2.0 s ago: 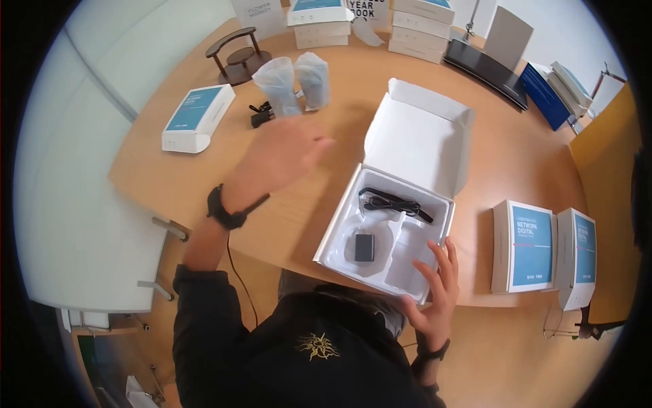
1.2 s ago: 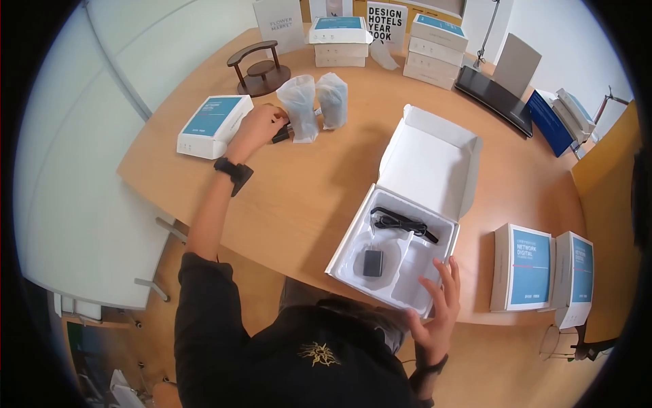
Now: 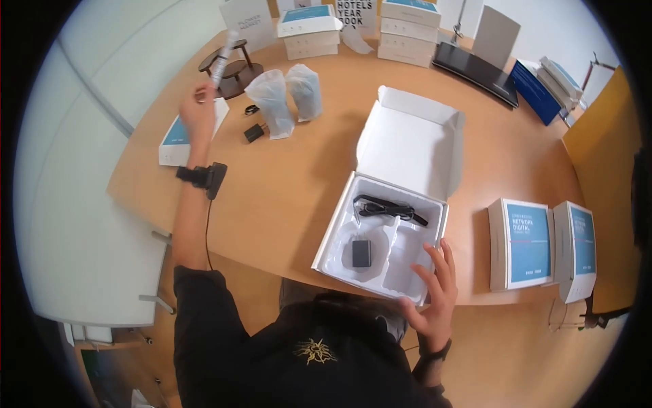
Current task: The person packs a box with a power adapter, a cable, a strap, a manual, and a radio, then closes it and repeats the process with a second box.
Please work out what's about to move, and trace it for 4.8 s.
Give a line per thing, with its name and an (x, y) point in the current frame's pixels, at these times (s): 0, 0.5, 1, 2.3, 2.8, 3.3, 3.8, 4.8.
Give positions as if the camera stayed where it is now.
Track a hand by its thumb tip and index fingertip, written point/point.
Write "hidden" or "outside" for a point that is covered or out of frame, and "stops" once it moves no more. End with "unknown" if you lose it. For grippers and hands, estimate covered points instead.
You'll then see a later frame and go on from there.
radio in translucent bag: (272, 103) (272, 103) (272, 103) (272, 103) (277, 110) (277, 112) (276, 113) (421, 264)
antenna in clear sleeve: (222, 61) (402, 205) (401, 215) stops
black wrist strap: hidden (398, 195) (396, 199) (265, 154) stops
left hand: (210, 85)/(209, 85) (363, 195)/(365, 189) (372, 213)/(373, 200) (253, 144)/(242, 124) (285, 110)/(278, 86) (287, 111)/(279, 88) (284, 117)/(273, 91) (415, 295)/(432, 246)

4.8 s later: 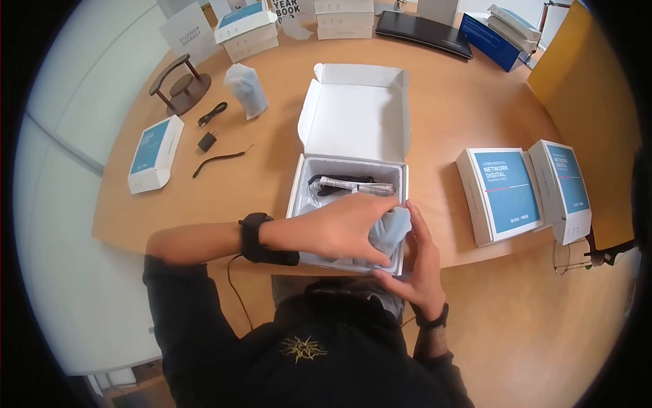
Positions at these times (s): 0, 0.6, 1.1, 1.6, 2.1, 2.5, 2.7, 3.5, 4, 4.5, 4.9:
white and blue radio box: (351, 178) (351, 178) (351, 178) (351, 178) (351, 178) (351, 178) (351, 178) (351, 178) (350, 172) (353, 193) (346, 222)
radio in translucent bag: (388, 232) (377, 230) (373, 229) (372, 227) (374, 227) (374, 228) (374, 228) (372, 230) (372, 230) (372, 230) hidden
left hand: (387, 265)/(397, 211) (382, 251)/(389, 181) (366, 248)/(375, 199) (378, 248)/(384, 205) (383, 244)/(388, 200) (383, 241)/(388, 203) (383, 246)/(388, 205) (319, 103)/(306, 75) (299, 130)/(308, 108) (290, 181)/(294, 144) (269, 204)/(303, 179)
right hand: (372, 270)/(409, 208) (371, 269)/(398, 213) (372, 268)/(390, 222) (372, 268)/(388, 225) (373, 269)/(396, 213) (373, 268)/(394, 216) (372, 268)/(391, 220) (372, 270)/(389, 223) (373, 271)/(404, 210) (370, 272)/(412, 201) (383, 289)/(415, 218)

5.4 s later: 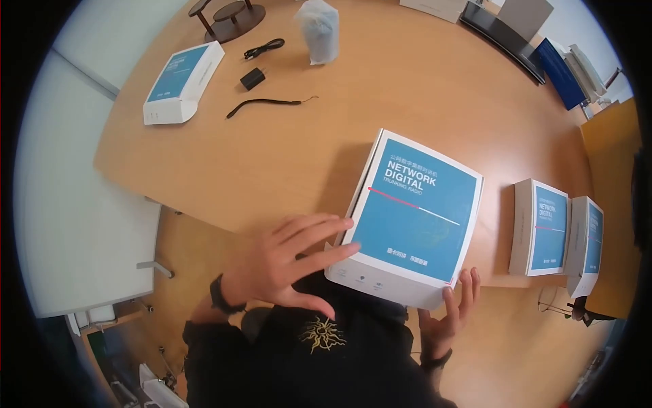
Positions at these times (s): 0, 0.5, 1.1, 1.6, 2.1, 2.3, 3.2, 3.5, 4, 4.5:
white and blue radio box: (411, 216) (408, 219) (411, 216) (405, 217) (407, 212) (408, 212) (412, 213) (442, 246) (452, 247) (502, 257)
left hand: (334, 307)/(356, 253) (325, 274)/(342, 250) (335, 275)/(344, 252) (332, 270)/(333, 252) (331, 260)/(333, 250) (327, 251)/(333, 249) (334, 252)/(350, 227) (366, 292)/(384, 270) (374, 300)/(387, 264) (363, 279)/(365, 242)
right hand: (424, 295)/(447, 288) (438, 300)/(450, 284) (437, 292)/(454, 284) (421, 297)/(438, 282) (428, 288)/(449, 273) (433, 286)/(450, 274) (432, 288)/(454, 262) (437, 307)/(485, 285) (438, 295)/(450, 255) (479, 303)/(506, 279)

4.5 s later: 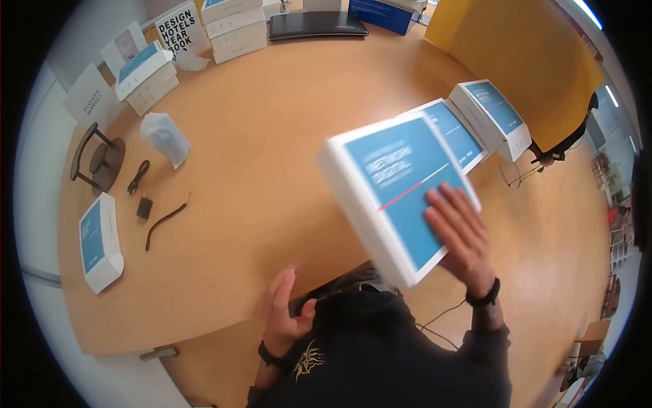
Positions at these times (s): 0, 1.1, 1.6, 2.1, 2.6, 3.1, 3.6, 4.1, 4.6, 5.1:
white and blue radio box: (401, 196) (451, 134) (451, 131) (450, 125) stops
white and blue radio box: (101, 242) (101, 242) (101, 242) (101, 242) (101, 242) (101, 242) (101, 242) (112, 275) (147, 309) (284, 246)
left hand: (314, 298)/(288, 272) (317, 287)/(301, 265) (315, 283)/(306, 265) (312, 282)/(305, 265) (310, 283)/(304, 263) (303, 283)/(293, 265) (142, 275)/(110, 254) (136, 292)/(109, 279) (143, 323)/(110, 312) (298, 324)/(250, 262)
right hand: (423, 241)/(420, 208) (479, 173)/(476, 139) (480, 171)/(468, 138) (490, 187)/(476, 154) (405, 169)/(409, 131) (408, 164)/(415, 126) (419, 164)/(419, 130) (411, 170)/(418, 137) (407, 171)/(412, 143) (390, 211)/(382, 182)

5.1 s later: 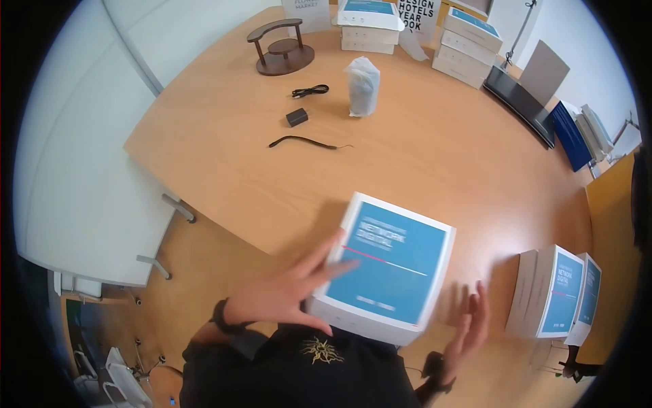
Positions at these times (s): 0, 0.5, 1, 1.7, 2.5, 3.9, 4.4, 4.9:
white and blue radio box: (385, 265) (417, 279) (448, 260) (454, 216) (444, 221) stops
black wrist strap: (303, 140) (303, 140) (303, 140) (303, 140) (295, 137) (413, 243) (459, 232) (450, 228)
coiled black cable: (310, 91) (310, 91) (310, 91) (310, 91) (310, 91) (464, 228) (451, 234) (447, 232)
left hand: (332, 325)/(354, 253) (353, 331)/(378, 308) (441, 229)/(443, 210) (427, 246)/(447, 207) (305, 111)/(305, 110) (451, 229)/(475, 213) (427, 252)/(433, 238) (415, 232)/(413, 225)
right hand: (468, 313)/(483, 288) (480, 319)/(473, 286) (453, 321)/(467, 297) (434, 327)/(452, 300) (436, 321)/(453, 301) stops

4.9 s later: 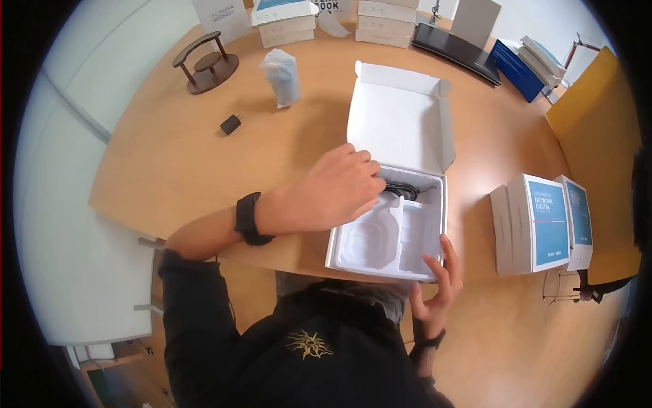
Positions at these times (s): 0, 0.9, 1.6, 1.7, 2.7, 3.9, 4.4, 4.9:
radio in translucent bag: (282, 79) (282, 79) (282, 79) (282, 79) (293, 92) (417, 230) (417, 234) (417, 238)
black power adapter: (230, 124) (255, 150) (364, 239) (364, 239) (364, 239) (364, 239) (364, 239) hidden
left hand: (363, 199)/(359, 193) (247, 157)/(250, 145) (354, 185)/(378, 165) (337, 151)/(353, 124) (304, 96)/(289, 73) (426, 247)/(405, 204) (422, 246)/(410, 204) (410, 254)/(423, 209)

